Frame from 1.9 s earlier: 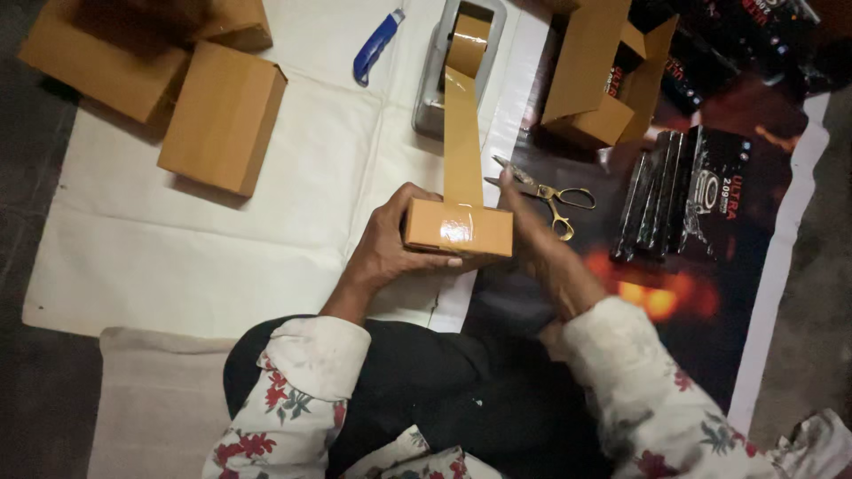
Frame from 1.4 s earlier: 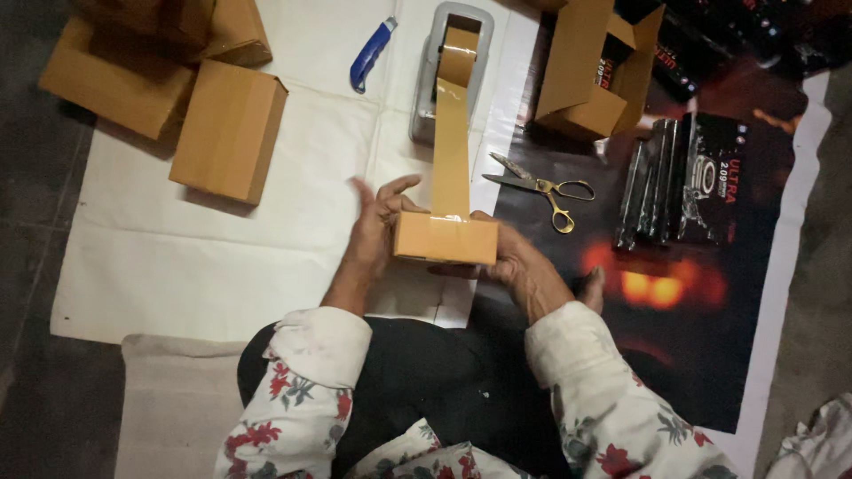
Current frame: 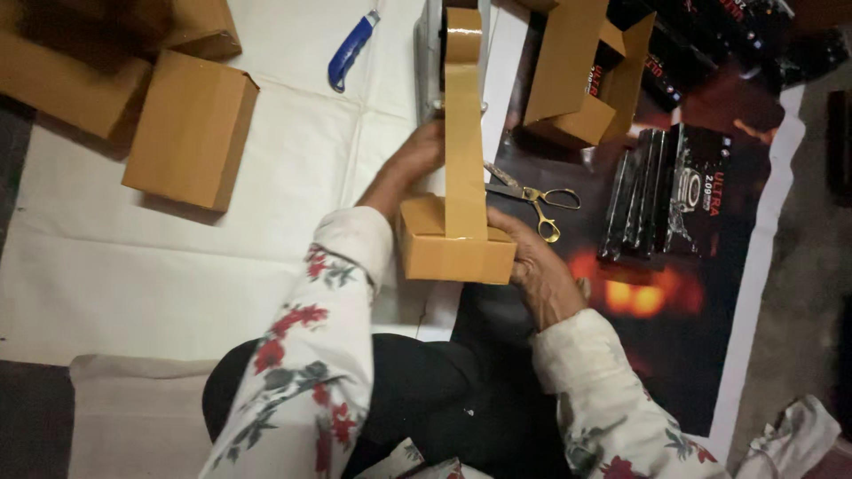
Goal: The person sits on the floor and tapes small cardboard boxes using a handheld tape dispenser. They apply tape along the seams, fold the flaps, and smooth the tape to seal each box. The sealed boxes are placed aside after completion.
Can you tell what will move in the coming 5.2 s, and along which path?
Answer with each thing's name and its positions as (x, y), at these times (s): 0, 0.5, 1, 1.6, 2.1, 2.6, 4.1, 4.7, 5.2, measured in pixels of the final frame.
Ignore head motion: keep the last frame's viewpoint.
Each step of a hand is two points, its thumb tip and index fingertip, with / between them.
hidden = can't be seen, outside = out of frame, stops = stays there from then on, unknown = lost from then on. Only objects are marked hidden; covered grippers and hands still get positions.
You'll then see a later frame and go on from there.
small brown cardboard box: (457, 243) (453, 255) (448, 247) (448, 240) (457, 240) (451, 260) (457, 259) (469, 263) (470, 265)
grey tape dispenser with brown tape: (455, 56) (445, 77) (445, 77) (445, 77) (448, 73) (439, 58) (448, 113) stops
left hand: (467, 136)/(473, 134) (433, 225)/(440, 216) (429, 235)/(423, 197) (432, 215)/(424, 185) (437, 221)/(409, 180) (440, 236)/(417, 186) (439, 203)/(429, 192) (437, 192)/(441, 188) (437, 191)/(439, 194)
right hand: (482, 210)/(463, 217) (479, 227)/(461, 208) (474, 238)/(470, 197) (480, 170)/(491, 145) (460, 124)/(477, 99) (459, 109)/(474, 81) (490, 196)/(473, 198) (497, 192)/(475, 187) (496, 192)/(473, 193)

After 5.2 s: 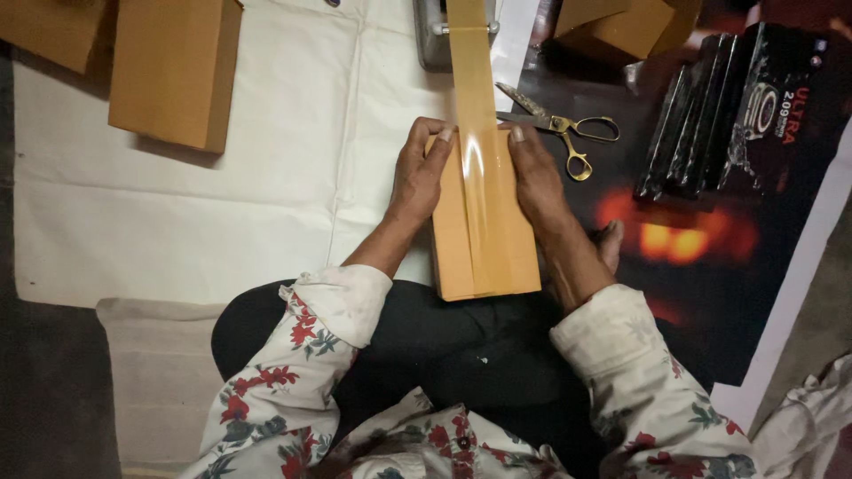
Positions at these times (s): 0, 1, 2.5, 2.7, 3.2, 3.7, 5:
left hand: (449, 130)/(452, 134) (451, 131)/(444, 138) (488, 139)/(442, 142) (481, 136)/(439, 140) (475, 130)/(443, 146) (473, 127)/(435, 151) (475, 125)/(443, 150)
right hand: (515, 130)/(490, 133) (553, 121)/(500, 135) (486, 180)/(513, 135) (459, 262)/(522, 170) (460, 159)/(534, 93) (467, 255)/(548, 177) (478, 164)/(492, 155)

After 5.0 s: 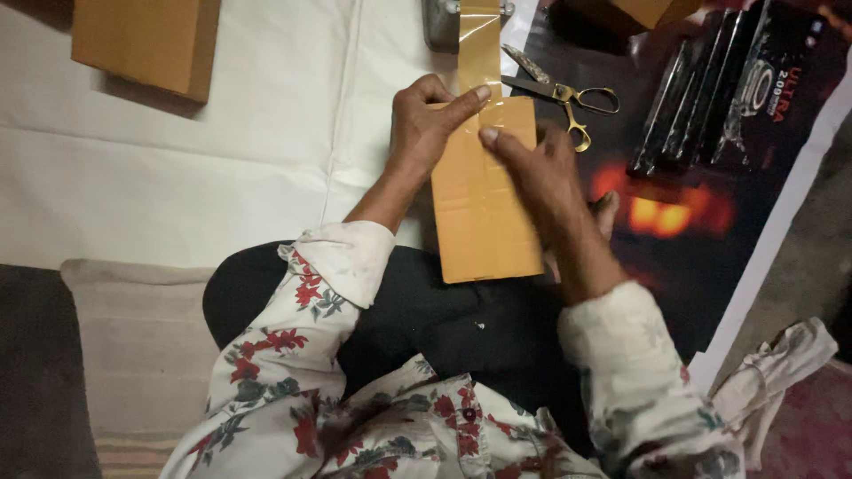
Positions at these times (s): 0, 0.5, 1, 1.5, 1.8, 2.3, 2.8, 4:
small brown cardboard box: (486, 189) (485, 187) (483, 191) (476, 165) (470, 158) (467, 138) (463, 134) (473, 138)
left hand: (483, 91)/(447, 117) (482, 92)/(446, 118) (483, 96)/(460, 118) (456, 54)/(447, 62) (485, 128)/(453, 76) (490, 117)/(428, 8) (489, 112)/outside (461, 86)/(434, 16)
right hand: (487, 132)/(497, 125) (513, 65)/(496, 99) (482, 210)/(495, 179) (467, 191)/(488, 145) (467, 184)/(490, 135) (476, 69)/(473, 78) (471, 48)/(464, 70) (480, 158)/(480, 119)

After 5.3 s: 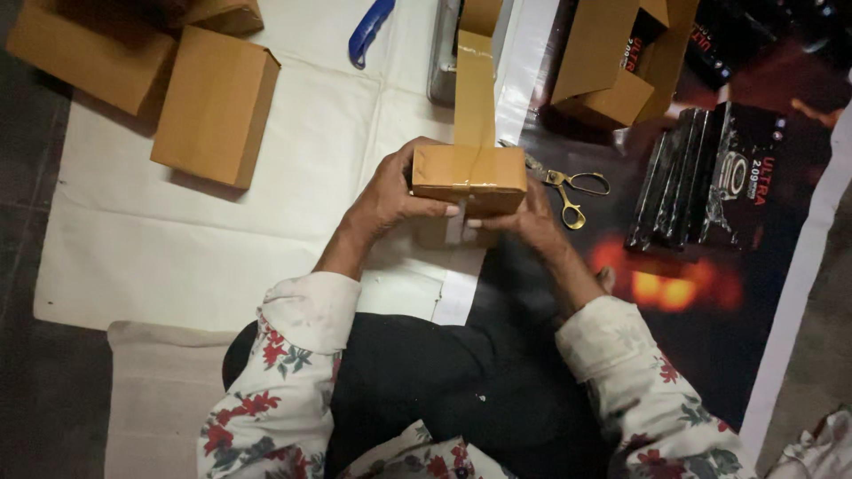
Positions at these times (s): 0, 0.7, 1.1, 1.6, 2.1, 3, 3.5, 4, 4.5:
small brown cardboard box: (469, 180) (472, 241) (475, 244) (477, 238) (476, 234) (487, 220) (484, 240) (476, 248) (470, 239)
left hand: (456, 215)/(453, 157) (462, 233)/(461, 191) (464, 246)/(461, 199) (469, 244)/(462, 201) (469, 243)/(462, 198) (471, 261)/(471, 195) (437, 153)/(463, 151) (448, 204)/(409, 204) (466, 238)/(458, 214)
right hand: (477, 226)/(483, 176) (491, 234)/(488, 195) (493, 250)/(492, 197) (532, 184)/(509, 186) (472, 187)/(488, 197) (514, 176)/(479, 183) (503, 202)/(484, 204) (505, 232)/(495, 196) (496, 235)/(499, 187)

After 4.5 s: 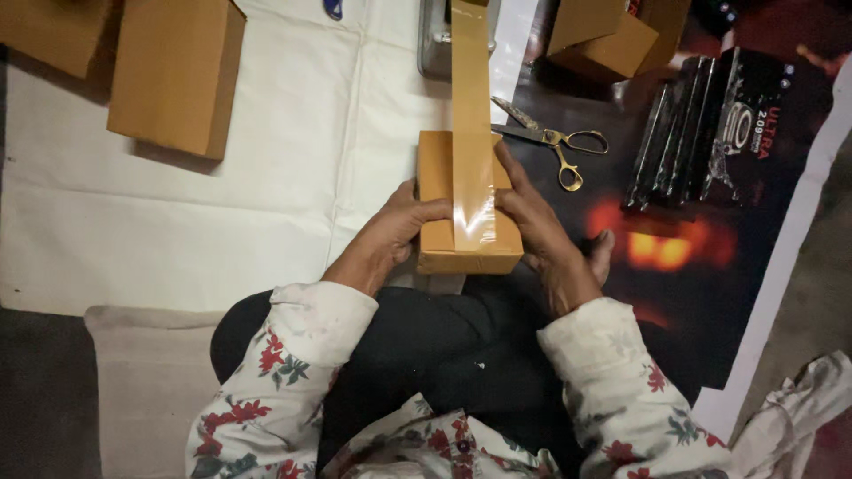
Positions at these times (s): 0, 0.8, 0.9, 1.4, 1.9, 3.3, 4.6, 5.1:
small brown cardboard box: (467, 205) (463, 180) (462, 176) (463, 175) (464, 173) (465, 176) (471, 169) (469, 170)
left hand: (463, 204)/(455, 180) (434, 159)/(441, 168) (431, 155)/(435, 174) (443, 159)/(433, 180) (436, 154)/(431, 184) (441, 157)/(433, 187) (440, 150)/(436, 181) (437, 151)/(435, 182)
right hand: (494, 200)/(497, 150) (489, 194)/(500, 159) (488, 194)/(496, 160) (490, 191)/(495, 158) (491, 190)/(496, 156) (499, 190)/(487, 178) (518, 172)/(492, 168) (517, 173)/(492, 167)

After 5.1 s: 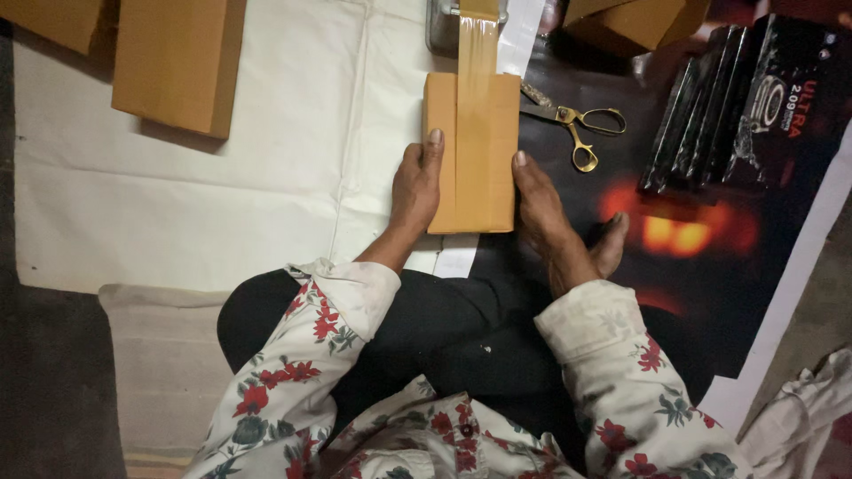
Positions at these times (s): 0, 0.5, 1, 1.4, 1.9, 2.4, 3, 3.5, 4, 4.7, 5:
left hand: (438, 133)/(437, 166) (438, 133)/(436, 167) (438, 132)/(439, 164) (439, 133)/(440, 163) (441, 135)/(437, 163) (444, 137)/(439, 157) (439, 133)/(439, 153) (446, 134)/(440, 156) (442, 134)/(439, 149) (447, 132)/(446, 152) (444, 128)/(444, 156)
right hand: (520, 156)/(495, 151) (522, 154)/(495, 150) (524, 154)/(497, 150) (523, 153)/(495, 151) (518, 157)/(502, 153) (465, 161)/(529, 90) (486, 85)/(552, 62) (486, 145)/(544, 123) (502, 68)/(538, 65) (467, 95)/(553, 60) (462, 70)/(534, 40)

